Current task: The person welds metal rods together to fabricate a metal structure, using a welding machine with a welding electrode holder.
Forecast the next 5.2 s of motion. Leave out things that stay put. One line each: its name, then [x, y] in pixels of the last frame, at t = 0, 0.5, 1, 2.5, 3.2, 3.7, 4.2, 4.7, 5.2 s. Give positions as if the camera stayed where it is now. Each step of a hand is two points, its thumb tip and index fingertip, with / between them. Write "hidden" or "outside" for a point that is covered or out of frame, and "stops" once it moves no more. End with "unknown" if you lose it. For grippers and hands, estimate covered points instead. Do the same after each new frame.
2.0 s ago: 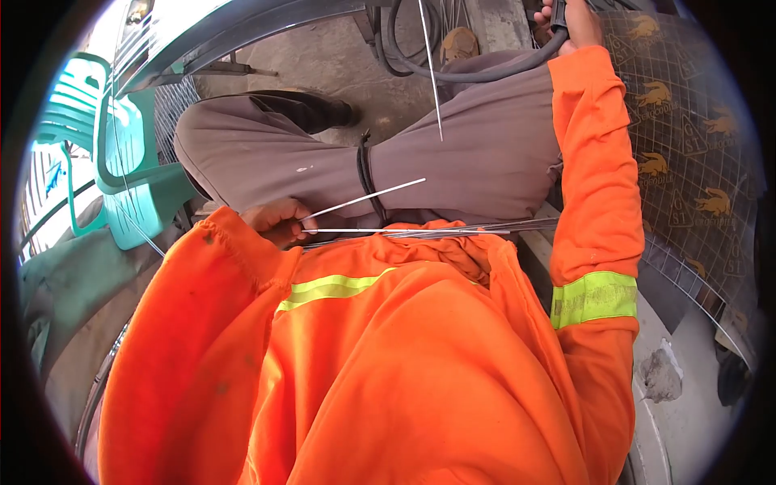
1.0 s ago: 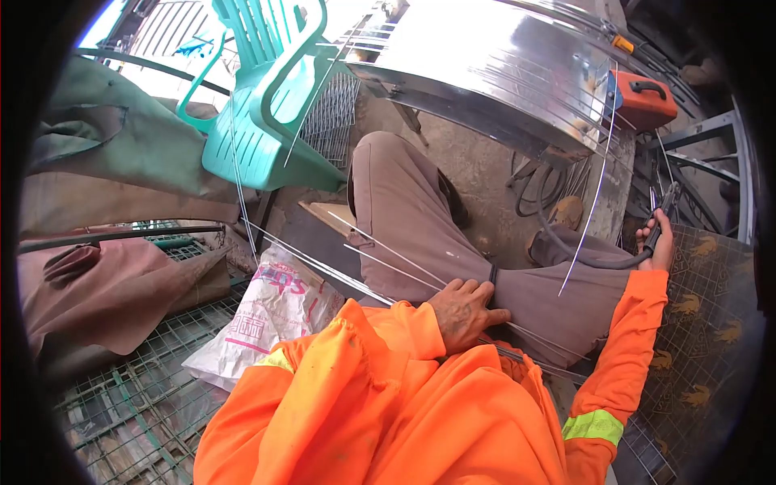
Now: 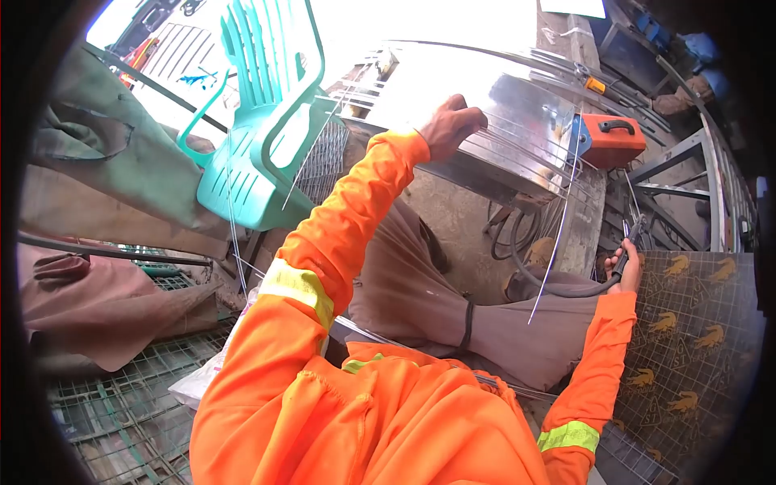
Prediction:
left hand: [476, 128]/[484, 126] [461, 119]/[468, 119] [458, 119]/[469, 110] [487, 142]/[499, 142] [490, 148]/[496, 144] stops

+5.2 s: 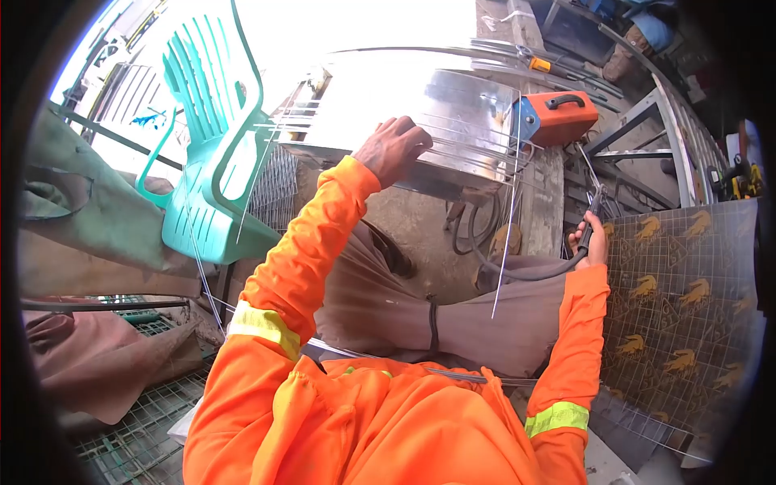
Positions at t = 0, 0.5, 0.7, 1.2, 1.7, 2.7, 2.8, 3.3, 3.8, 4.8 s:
pair of thin metal rods: [403, 129] [408, 125] [408, 123] [344, 119] [209, 131] [250, 141] [243, 135] [257, 146] [401, 196] [421, 155]
left hand: [421, 149]/[426, 145] [417, 135]/[421, 132] [418, 134]/[420, 132] outside [173, 114]/[181, 79] [289, 216]/[291, 206] [289, 217]/[290, 206] [291, 215]/[298, 204] [396, 285]/[407, 279] [447, 163]/[447, 161]

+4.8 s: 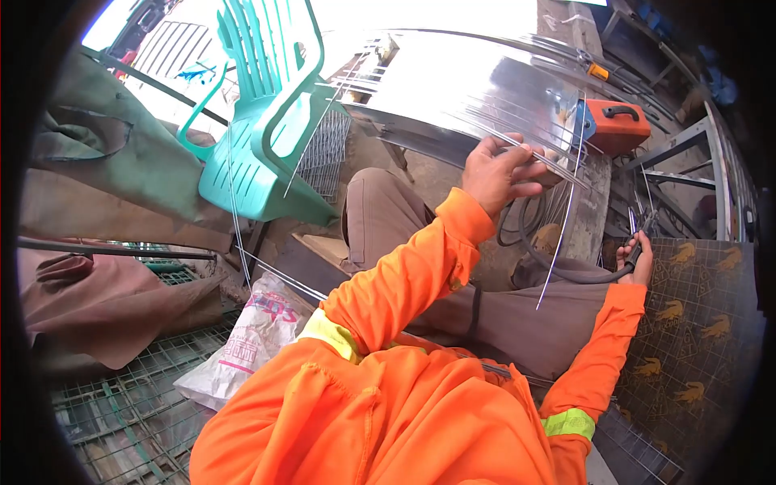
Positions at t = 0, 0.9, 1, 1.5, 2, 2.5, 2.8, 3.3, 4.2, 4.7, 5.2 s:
black welding electrode holder: [638, 242] [640, 238] [641, 237] [642, 238] [643, 238] [642, 237] [641, 236] [642, 239] [640, 240] [660, 242] [678, 280]
pair of thin metal rods: [497, 135] [496, 117] [498, 116] [498, 113] [485, 109] [485, 105] [488, 108] [482, 104] [485, 98] [492, 105] [492, 105]
left hand: [522, 147]/[521, 146] [535, 128]/[532, 128] [537, 128]/[534, 128] [532, 124]/[531, 129] [504, 122]/[507, 114] [505, 120]/[507, 115] [505, 120]/[508, 116] [500, 115]/[503, 108] [502, 106]/[504, 102] [496, 194]/[496, 187] [527, 281]/[528, 288]

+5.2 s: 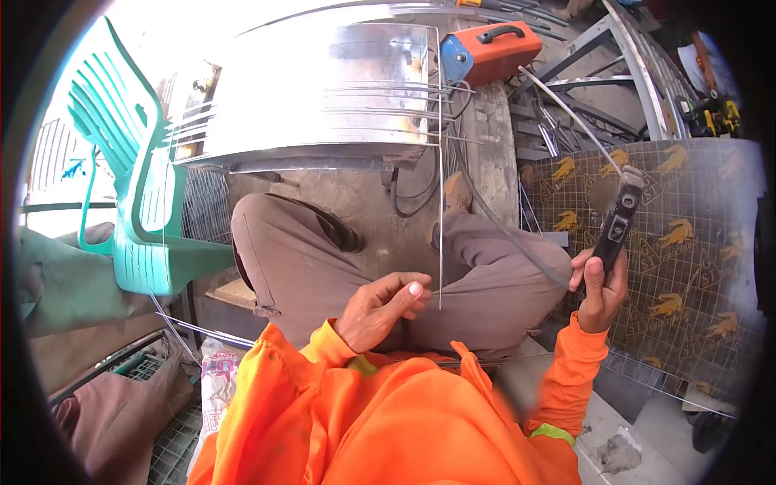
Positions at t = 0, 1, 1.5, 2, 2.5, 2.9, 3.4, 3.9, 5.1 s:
black welding electrode holder: [616, 224] [570, 229] [566, 226] [564, 225] [562, 223] [609, 208] [588, 181] [582, 176] [577, 169]
short thin metal rod piece: [440, 230] [440, 227] [439, 225] [440, 226] [441, 228] [435, 249] [334, 85] [370, 68] [369, 95]
left hand: [415, 288]/[424, 286] [438, 290]/[447, 293] [439, 289]/[446, 294] [439, 290]/[446, 293] [439, 290]/[446, 293] [426, 315]/[438, 318] [347, 116]/[339, 132] [367, 111]/[356, 124] [362, 163]/[351, 177]
right hand: [595, 260]/[595, 240] [566, 262]/[578, 237] [562, 261]/[575, 234] [561, 261]/[573, 234] [560, 258]/[571, 233] [600, 230]/[597, 209] [587, 192]/[578, 183] [579, 188]/[569, 188] [573, 185]/[564, 181]

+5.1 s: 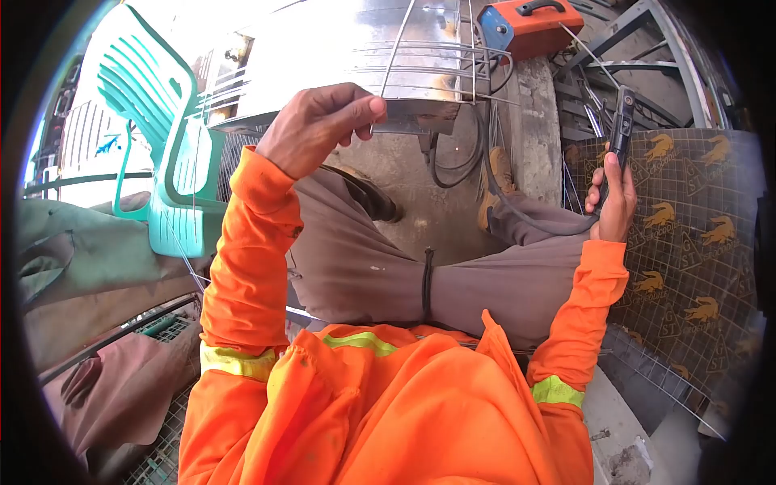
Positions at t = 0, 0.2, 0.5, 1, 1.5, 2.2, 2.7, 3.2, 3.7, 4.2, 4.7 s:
black welding electrode holder: [618, 139] [617, 139] [630, 143] [609, 121] [613, 114] [597, 134] [565, 159] [303, 160] [281, 143] [327, 134] [677, 182]
short thin metal rod piece: [395, 51] [393, 200] [377, 194] [381, 172] [384, 159] hidden hidden hidden hidden hidden hidden
left hand: [383, 111]/[375, 128] [352, 235]/[336, 241] [357, 214]/[344, 216] [366, 183]/[363, 187] [380, 178]/[361, 181] [179, 240]/[182, 236] [183, 236]/[190, 231] [186, 225]/[198, 222] [187, 222]/[196, 221] [182, 224]/[191, 227] [272, 198]/[270, 196]
right hand: [615, 156]/[605, 152] [614, 150]/[605, 145] [628, 147]/[617, 151] [613, 132]/[601, 139] [613, 123]/[600, 124] [601, 133]/[597, 120] [556, 190]/[558, 144] [275, 210]/[290, 182] [253, 189]/[264, 164] [294, 184]/[308, 160] [649, 185]/[649, 185]

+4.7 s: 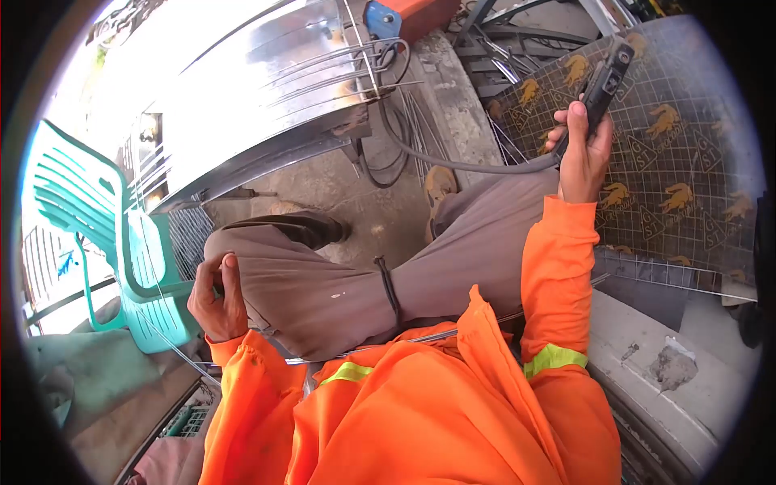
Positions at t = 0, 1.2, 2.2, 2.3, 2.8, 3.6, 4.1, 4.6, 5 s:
black welding electrode holder: [600, 91] [486, 115] [479, 118] stops
pair of thin metal rods: [255, 87] [255, 87] [255, 87] [242, 103] [254, 100] [291, 60] [358, 160] [326, 165] [298, 173]
left hand: [225, 258]/[223, 258] [266, 215]/[262, 227] [202, 141]/[200, 132] [206, 118]/[207, 105] [222, 105]/[222, 98] [217, 36]/[221, 39] [330, 113]/[327, 122] [281, 108]/[270, 110] [249, 163]/[245, 159]
right hand: [573, 104]/[574, 105] [482, 127]/[494, 120] [525, 53]/[519, 52] [523, 55]/[515, 53] [488, 74]/[487, 75] [486, 74]/[484, 77] [359, 229]/[355, 237] [313, 236]/[317, 247] [274, 234]/[281, 247]

